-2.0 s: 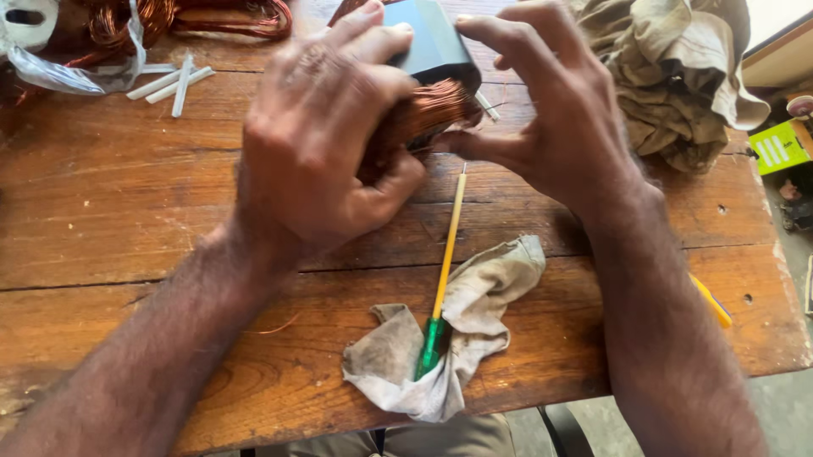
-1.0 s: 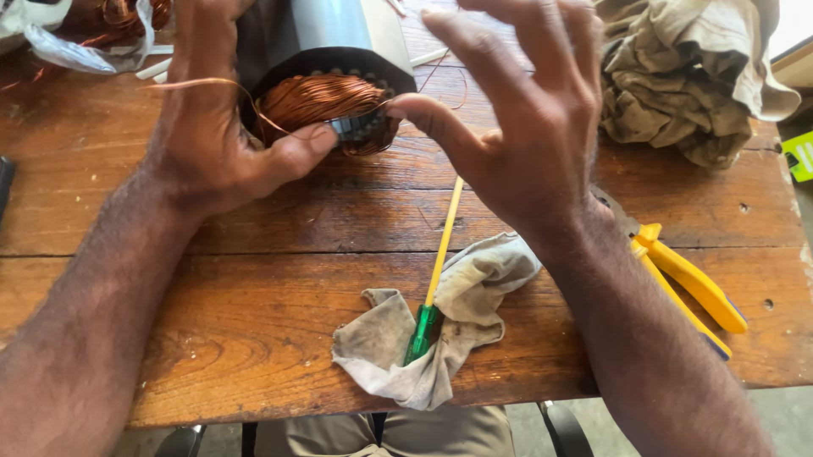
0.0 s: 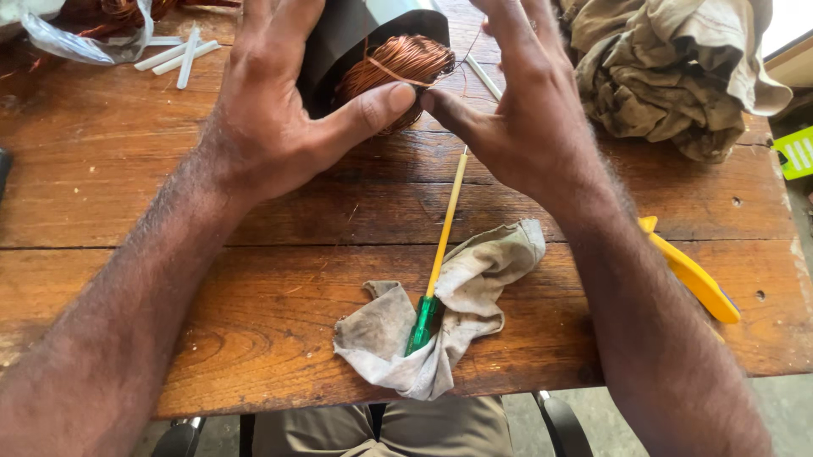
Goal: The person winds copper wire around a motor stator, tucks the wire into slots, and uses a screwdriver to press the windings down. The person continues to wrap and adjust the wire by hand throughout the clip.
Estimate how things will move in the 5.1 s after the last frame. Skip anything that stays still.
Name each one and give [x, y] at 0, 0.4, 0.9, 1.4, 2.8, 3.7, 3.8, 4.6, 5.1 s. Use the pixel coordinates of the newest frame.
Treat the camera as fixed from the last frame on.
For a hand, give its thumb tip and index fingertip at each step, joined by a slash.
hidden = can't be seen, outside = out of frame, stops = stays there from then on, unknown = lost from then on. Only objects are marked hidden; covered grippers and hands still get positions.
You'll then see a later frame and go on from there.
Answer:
motor stator with copper windings: [375, 48] [381, 50] [379, 44] [379, 48] [379, 39] [372, 62] [380, 65] [381, 73] [376, 76]
left hand: [400, 107]/outside [400, 118]/outside [372, 144]/outside [367, 147]/outside [406, 135]/outside [319, 105]/[292, 104] [345, 122]/[302, 98] [353, 151]/[334, 58] [332, 139]/[333, 41]
right hand: [427, 95]/outside [428, 95]/[433, 18] [422, 95]/[429, 26] [419, 85]/[431, 24] [426, 68]/[445, 4] [404, 115]/outside [393, 132]/outside [375, 156]/[421, 8] [375, 152]/outside

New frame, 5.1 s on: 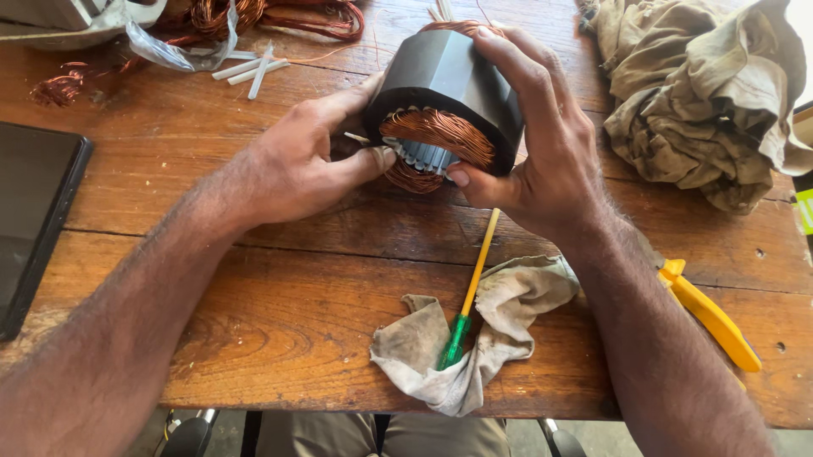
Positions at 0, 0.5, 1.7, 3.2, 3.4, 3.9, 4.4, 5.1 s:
motor stator with copper windings: [445, 108] [447, 105] [448, 109] [423, 108] [423, 109] [422, 104] stops
yellow screwdriver with green handle: [474, 284] [474, 284] [474, 284] [644, 377] [477, 366] [459, 314] [469, 314] [448, 312]
left hand: [395, 160]/[403, 72] [399, 159]/[393, 64] [402, 165]/[379, 17] [396, 190]/[366, 18] [407, 195]/[362, 19] [396, 188]/[360, 23] stops
right hand: [438, 176]/[495, 45] [440, 177]/[497, 48] [537, 171]/[523, 152] [613, 183]/[575, 172] [385, 276]/[411, 259] [380, 227]/[404, 222] [382, 220]/[401, 218] [378, 221]/[399, 215]

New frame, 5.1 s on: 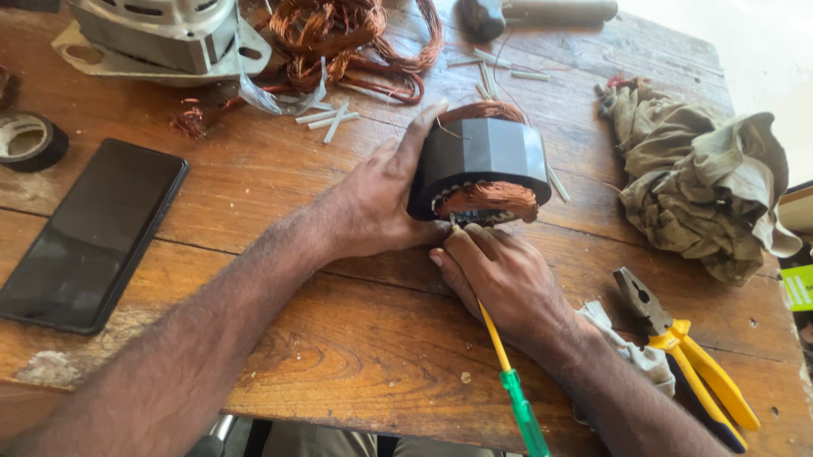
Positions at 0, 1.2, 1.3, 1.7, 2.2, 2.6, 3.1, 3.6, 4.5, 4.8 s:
yellow screwdriver with green handle: [498, 345] [496, 340] [496, 340] [519, 334] [550, 312] [533, 332] [523, 338] [496, 346] [523, 348] [545, 323]
left hand: [449, 232]/[444, 98] [442, 222]/[443, 99] [442, 225]/[445, 97] [453, 233]/[444, 102] [457, 232]/[452, 106] [455, 229]/[451, 121] [455, 226]/[452, 120] [452, 231]/[452, 112] [458, 238]/[460, 115] [459, 237]/[460, 114]
right hand: [436, 259]/[455, 256] [440, 250]/[452, 244] [437, 248]/[450, 240] [444, 275]/[466, 251] [501, 259]/[509, 245] [493, 286]/[507, 274] [483, 284]/[499, 278] [464, 292]/[476, 274] [481, 293]/[491, 273] [501, 274]/[504, 256]

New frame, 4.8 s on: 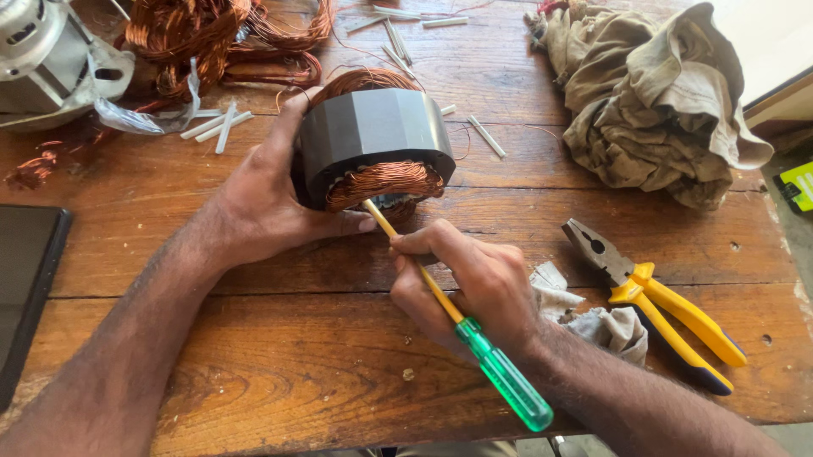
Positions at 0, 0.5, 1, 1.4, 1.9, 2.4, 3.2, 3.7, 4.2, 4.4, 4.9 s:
motor stator with copper windings: [375, 145] [375, 146] [377, 148] [383, 142] [375, 128] [367, 118] [366, 120] [368, 122] [378, 131] [385, 125] [388, 126]
yellow screwdriver with green handle: [455, 312] [450, 309] [429, 285] [637, 340] [513, 129] [488, 142] stops
small white insulation strip: [447, 110] [447, 110] [447, 110] [447, 110] [447, 110] [436, 130] [419, 162] [502, 139] hidden hidden hidden
left hand: [367, 229]/[333, 92] [371, 227]/[332, 88] [375, 225]/[338, 89] [341, 166]/[311, 79] [408, 194]/[308, 79] [372, 213]/[320, 49] [387, 209]/[311, 60] [375, 223]/[314, 57] [315, 128]/[326, 72] [355, 95]/[312, 53] [351, 104]/[364, 105]
right hand: [405, 265]/[405, 245] [398, 253]/[397, 233] [399, 248]/[384, 226] [612, 224]/[562, 222] [513, 150]/[545, 85] [429, 186]/[442, 150] [422, 176]/[438, 167] [508, 157]/[525, 163] [461, 167]/[475, 153] [432, 192]/[437, 162] [436, 201]/[442, 191]

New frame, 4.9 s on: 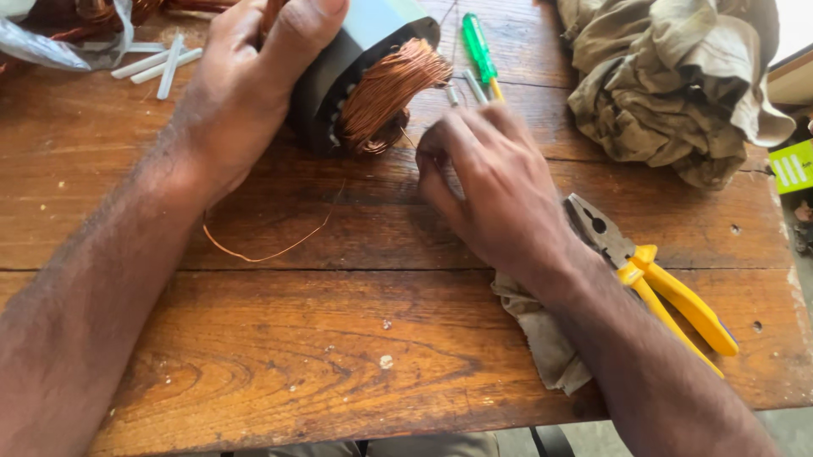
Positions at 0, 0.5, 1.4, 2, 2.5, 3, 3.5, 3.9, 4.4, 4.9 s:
motor stator with copper windings: [368, 70] [364, 72] [363, 76] [357, 73] [344, 109] [322, 130] [341, 121] [331, 146] [357, 132] [388, 88]
left hand: [318, 28]/[339, 43] [315, 8]/[334, 44] [314, 28]/[341, 48] [295, 15]/[322, 56] [263, 87]/[263, 139] [271, 74]/[298, 10] [271, 46]/[292, 39] [249, 18]/[267, 39] [332, 70]/[332, 92] unknown
right hand: [423, 168]/[431, 157] [388, 249]/[394, 238] [440, 146]/[440, 132] [409, 148]/[414, 140] [510, 71]/[499, 59] [436, 151]/[484, 71] [418, 151]/[427, 62] [418, 189]/[426, 193] [439, 132]/[447, 146] [456, 92]/[467, 100]

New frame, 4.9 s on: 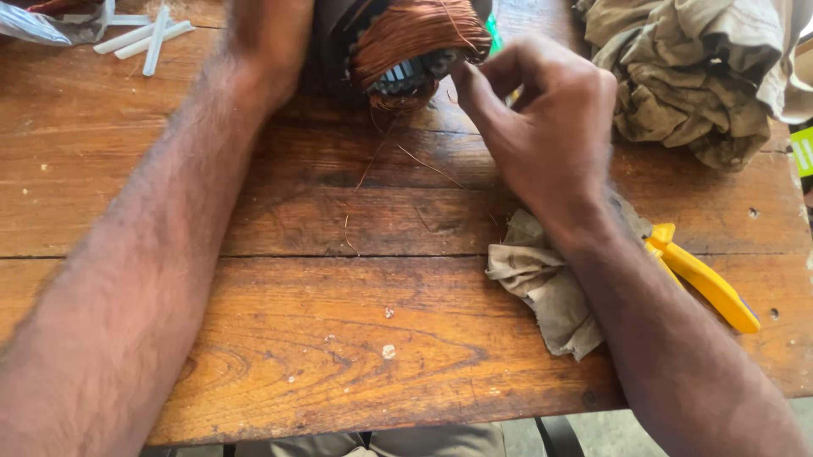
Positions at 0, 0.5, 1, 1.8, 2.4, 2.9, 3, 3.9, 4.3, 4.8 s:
motor stator with copper windings: [389, 60] [410, 31] [407, 7] [405, 6] [406, 13] [407, 15] [404, 8] [396, 3] outside outside
right hand: [462, 65]/[473, 74] [440, 108]/[427, 90] [443, 137]/[438, 87] [443, 122]/[429, 86] [420, 99]/[411, 91] [414, 98]/[413, 117] [415, 104]/[414, 122] [389, 109]/[384, 89] [385, 131]/[376, 86] [417, 124]/[397, 93]

